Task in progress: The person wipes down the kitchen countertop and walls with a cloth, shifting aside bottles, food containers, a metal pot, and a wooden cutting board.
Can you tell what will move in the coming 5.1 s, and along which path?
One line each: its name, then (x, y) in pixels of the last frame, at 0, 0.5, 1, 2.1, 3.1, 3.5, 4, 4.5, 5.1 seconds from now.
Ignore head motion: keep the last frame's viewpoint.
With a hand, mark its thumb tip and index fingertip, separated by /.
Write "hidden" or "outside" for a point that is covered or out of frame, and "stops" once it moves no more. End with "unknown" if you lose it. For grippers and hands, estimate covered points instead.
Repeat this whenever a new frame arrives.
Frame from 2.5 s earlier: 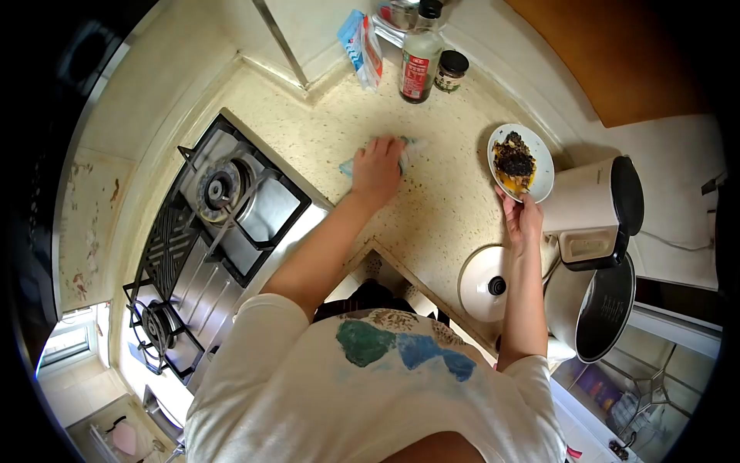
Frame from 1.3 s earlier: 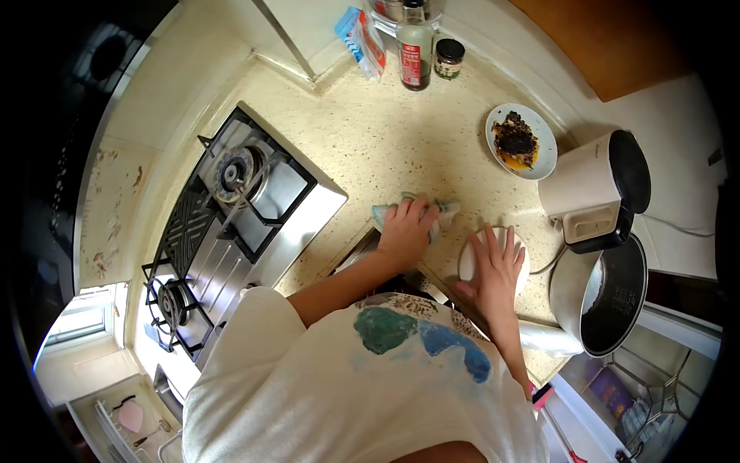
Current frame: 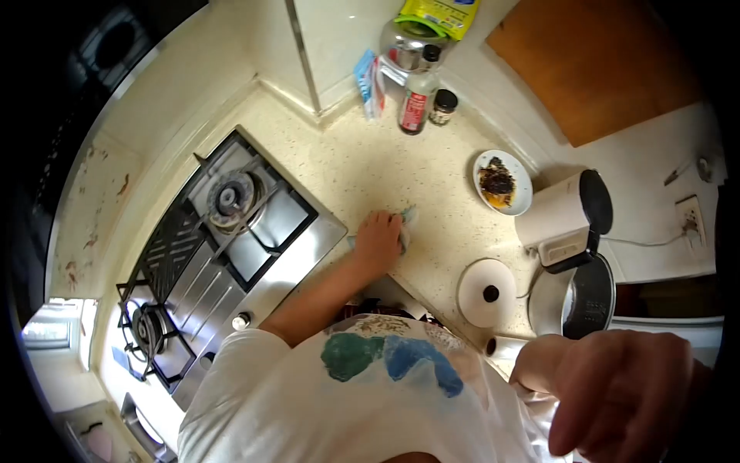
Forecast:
white cloth with blue trim: (395, 229) (402, 218) (402, 215) (401, 216) (386, 221) stops
left hand: (395, 229)/(396, 212) (383, 228)/(386, 209) (398, 230)/(399, 210) (392, 218)/(398, 194) unknown

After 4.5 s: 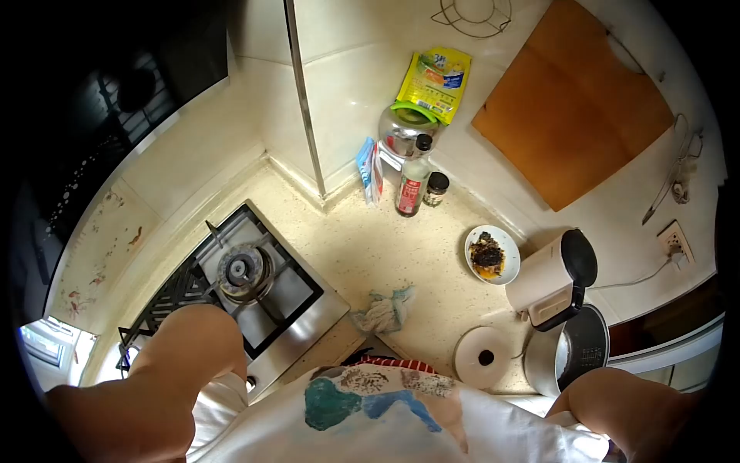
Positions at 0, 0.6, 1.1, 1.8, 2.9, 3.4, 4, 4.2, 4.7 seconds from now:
white cloth with blue trim: (385, 310) (385, 310) (385, 310) (385, 310) (389, 301) (350, 203) (345, 219) (338, 240) (328, 207)
blue, white and red pouch: (370, 170) (370, 170) (368, 165) (285, 192) stops
sauce bottle with red label and black cap: (413, 181) (413, 181) (413, 181) (413, 181) (420, 190) (433, 204) stops

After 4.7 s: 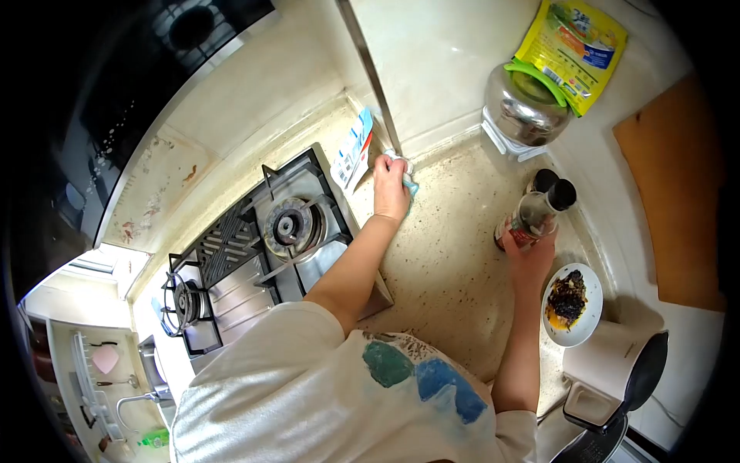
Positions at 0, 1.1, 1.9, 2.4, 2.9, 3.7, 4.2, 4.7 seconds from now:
white cloth with blue trim: (404, 176) (406, 213) (442, 138) (452, 110) (420, 148) (451, 223) hidden outside
sauce bottle with red label and black cap: (531, 219) (535, 215) (536, 214) (543, 212) (546, 214) (497, 196) stops
left hand: (397, 184)/(403, 170) (410, 230)/(409, 205) (460, 142)/(464, 128) (445, 128)/(458, 117) (415, 161)/(425, 150) (426, 183)/(442, 151) unknown
right hand: (507, 231)/(538, 210) (505, 232)/(537, 210) (505, 234)/(544, 212) (507, 236)/(537, 209) (510, 232)/(538, 206) (461, 209)/(474, 181) unknown

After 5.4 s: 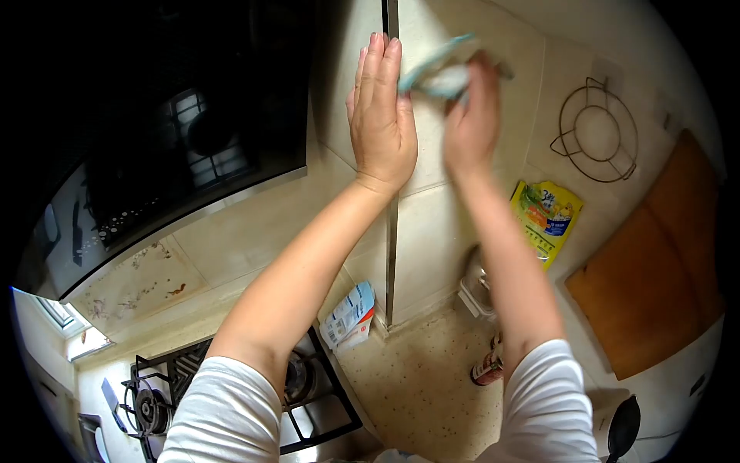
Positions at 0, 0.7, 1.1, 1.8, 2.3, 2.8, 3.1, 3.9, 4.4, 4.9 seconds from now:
white cloth with blue trim: (449, 72) (463, 103) (539, 52) (485, 124) (444, 204) (451, 202) (465, 157) (426, 202) (462, 191) (458, 199)
left hand: (400, 96)/(399, 42) (403, 92)/(400, 44) (401, 93)/(398, 45) (406, 95)/(404, 49) (405, 95)/(400, 51) (405, 95)/(401, 51) (405, 96)/(401, 52) (406, 97)/(404, 55) stops
right hand: (459, 92)/(473, 60) (457, 110)/(480, 89) (521, 56)/(528, 56) (468, 128)/(487, 108) (432, 204)/(455, 175) (442, 211)/(456, 179) (456, 176)/(468, 147) (422, 218)/(422, 196) (447, 195)/(467, 173) (439, 203)/(467, 180)

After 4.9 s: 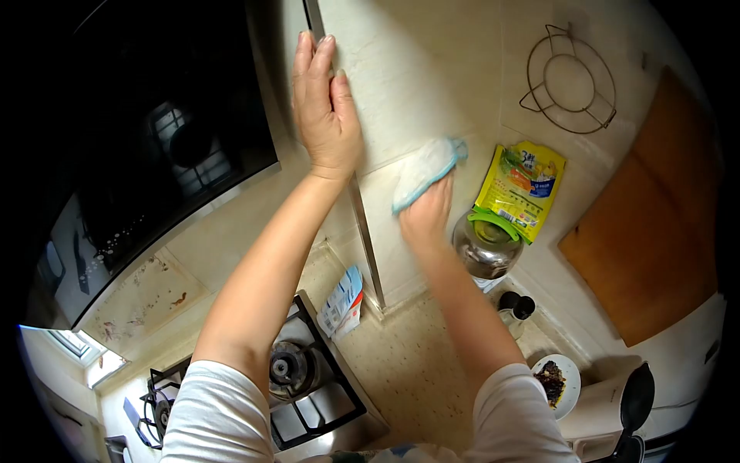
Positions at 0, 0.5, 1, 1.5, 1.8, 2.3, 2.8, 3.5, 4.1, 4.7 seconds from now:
white cloth with blue trim: (427, 170) (481, 139) (423, 115) (491, 116) (487, 29) (431, 2) (472, 82) outside outside (435, 0)
left hand: (338, 75)/(332, 39) (339, 76)/(338, 41) (340, 76)/(338, 44) (339, 76)/(336, 43) (342, 82)/(340, 47) (343, 81)/(340, 46) (342, 84)/(339, 48) (346, 84)/(343, 47) (346, 84)/(346, 49) (346, 84)/(348, 53)
right hand: (408, 178)/(433, 150) (462, 135)/(477, 130) (385, 120)/(429, 86) (468, 102)/(482, 99) (440, 24)/(472, 26) (397, 28)/(418, 1) (436, 84)/(472, 75) outside outside outside

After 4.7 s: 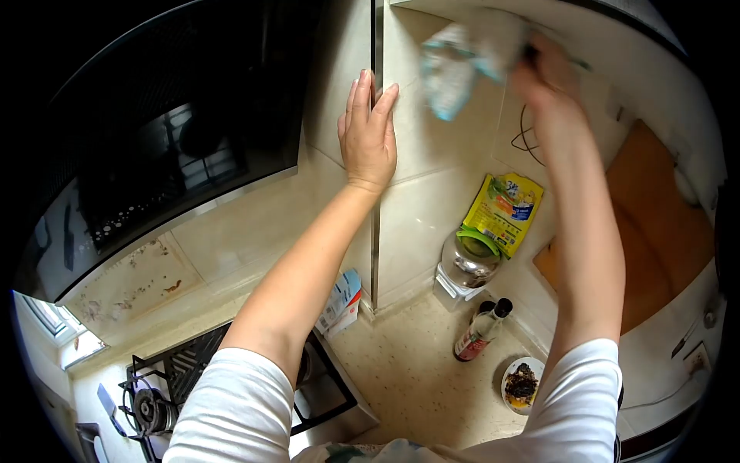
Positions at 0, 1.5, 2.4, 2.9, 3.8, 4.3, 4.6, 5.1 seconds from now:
white cloth with blue trim: (468, 60) (476, 50) (549, 63) (527, 85) (522, 92) (569, 106) (616, 130) (489, 112)
left hand: (389, 112)/(397, 89) (388, 114)/(399, 92) (390, 118)/(401, 98) (387, 117)/(395, 99) (389, 122)/(403, 104) (390, 123)/(402, 104) stops
right hand: (534, 27)/(524, 17) (514, 32)/(510, 26) (525, 47)/(539, 53) (490, 90)/(499, 86) (507, 101)/(520, 81) (579, 101)/(603, 90) (617, 113)/(616, 106) (474, 115)/(487, 103)

